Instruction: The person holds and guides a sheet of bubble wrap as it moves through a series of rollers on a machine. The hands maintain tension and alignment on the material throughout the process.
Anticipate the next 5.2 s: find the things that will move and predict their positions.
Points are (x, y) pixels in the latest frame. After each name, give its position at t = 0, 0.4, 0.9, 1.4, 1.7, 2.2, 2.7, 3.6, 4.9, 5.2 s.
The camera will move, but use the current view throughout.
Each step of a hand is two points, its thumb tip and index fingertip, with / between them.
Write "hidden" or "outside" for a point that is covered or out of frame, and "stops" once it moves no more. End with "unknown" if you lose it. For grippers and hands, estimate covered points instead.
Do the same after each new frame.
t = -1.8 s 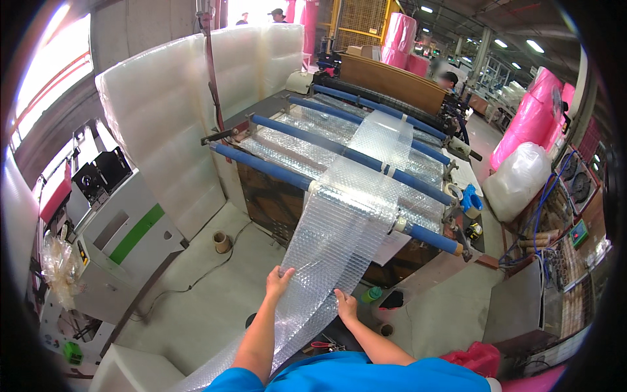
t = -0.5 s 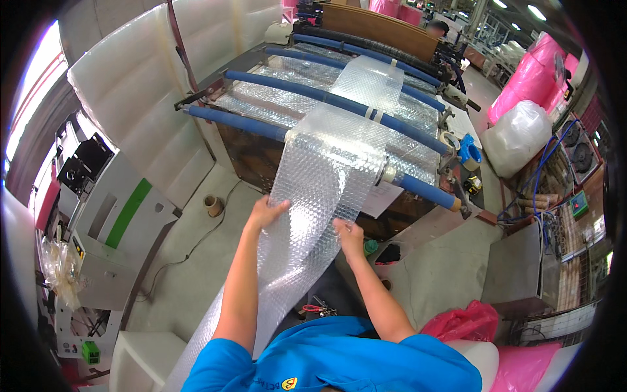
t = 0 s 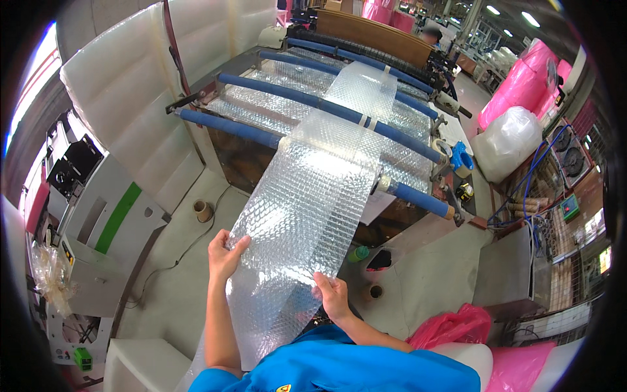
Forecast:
clear bubble wrap sheet: (304, 216) (313, 212) (313, 209) (310, 212) (309, 217) (311, 206) (303, 221) (307, 210) (311, 205) (313, 199)
left hand: (247, 239)/(236, 243) (270, 235)/(264, 239) (275, 228)/(266, 230) (273, 229)/(265, 230) (271, 234)/(264, 234) (288, 192)/(271, 188) (254, 233)/(246, 234) (266, 233)/(253, 241) (276, 206)/(263, 206) (286, 184)/(269, 185)
right hand: (317, 276)/(313, 289) (323, 259)/(322, 269) (324, 248)/(321, 254) (323, 251)/(321, 261) (320, 258)/(319, 262) (337, 213)/(335, 219) (308, 288)/(305, 290) (314, 264)/(311, 268) (327, 239)/(321, 244) (339, 211)/(333, 214)

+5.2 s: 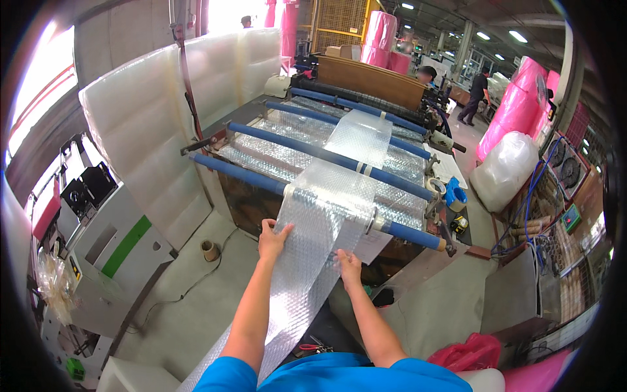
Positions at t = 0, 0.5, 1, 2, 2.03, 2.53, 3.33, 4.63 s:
clear bubble wrap sheet: (315, 240) (300, 259) (309, 254) (309, 254) (310, 255) (311, 248) (298, 265) (309, 257)
left hand: (291, 226)/(276, 227) (257, 276)/(246, 279) (271, 270)/(265, 275) (268, 269)/(266, 277) (268, 270)/(266, 278) (276, 248)/(273, 253) (248, 276)/(240, 280) (264, 275)/(261, 284)
right hand: (339, 251)/(335, 254) (317, 304)/(313, 315) (325, 291)/(321, 301) (326, 290)/(323, 301) (326, 290)/(323, 301) (337, 271)/(331, 282) (319, 308)/(317, 321) (323, 298)/(323, 308)

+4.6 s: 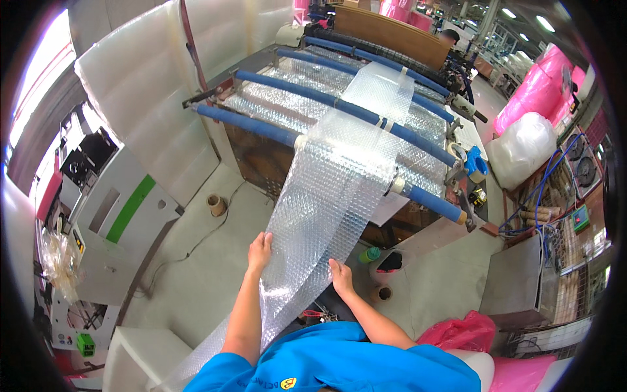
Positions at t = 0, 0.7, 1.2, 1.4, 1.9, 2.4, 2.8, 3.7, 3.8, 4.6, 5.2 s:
clear bubble wrap sheet: (318, 216) (322, 209) (323, 205) (322, 207) (317, 210) (320, 214) (319, 208) (324, 199) (323, 200) (322, 207) (322, 210)
left hand: (269, 234)/(267, 243) (277, 224)/(274, 230) (298, 182)/(284, 187) (294, 214)/(278, 211) (273, 230)/(262, 230) (288, 227)/(278, 228) (289, 225)/(278, 225) (295, 201)/(288, 195) (298, 192)/(290, 188) (279, 222)/(260, 216) (282, 216)/(276, 222)
right hand: (332, 260)/(330, 271) (337, 250)/(335, 260) (365, 203)/(360, 208) (350, 223)/(347, 227) (343, 258)/(334, 270) (343, 244)/(337, 254) (344, 243)/(338, 252) (352, 225)/(344, 232) (357, 216)/(349, 224) (333, 251)/(328, 262) (341, 249)/(341, 253)

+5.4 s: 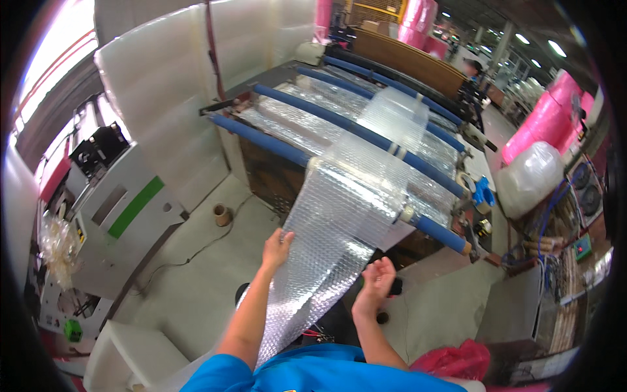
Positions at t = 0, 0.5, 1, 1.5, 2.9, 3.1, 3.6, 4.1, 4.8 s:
clear bubble wrap sheet: (333, 227) (332, 231) (334, 222) (340, 220) (336, 228) (328, 223) (328, 225) (325, 215) (324, 228)
left hand: (294, 235)/(286, 237) (294, 235)/(285, 236) (292, 237)/(284, 238) (322, 183)/(308, 183) (302, 237)/(291, 240) (296, 235)/(285, 238) (295, 236)/(283, 231) (293, 212)/(289, 217) (270, 257)/(258, 258)
right hand: (372, 268)/(381, 259) outside outside outside outside outside/(249, 379) (359, 280)/(372, 271) (326, 270)/(323, 267) (325, 278)/(321, 286)

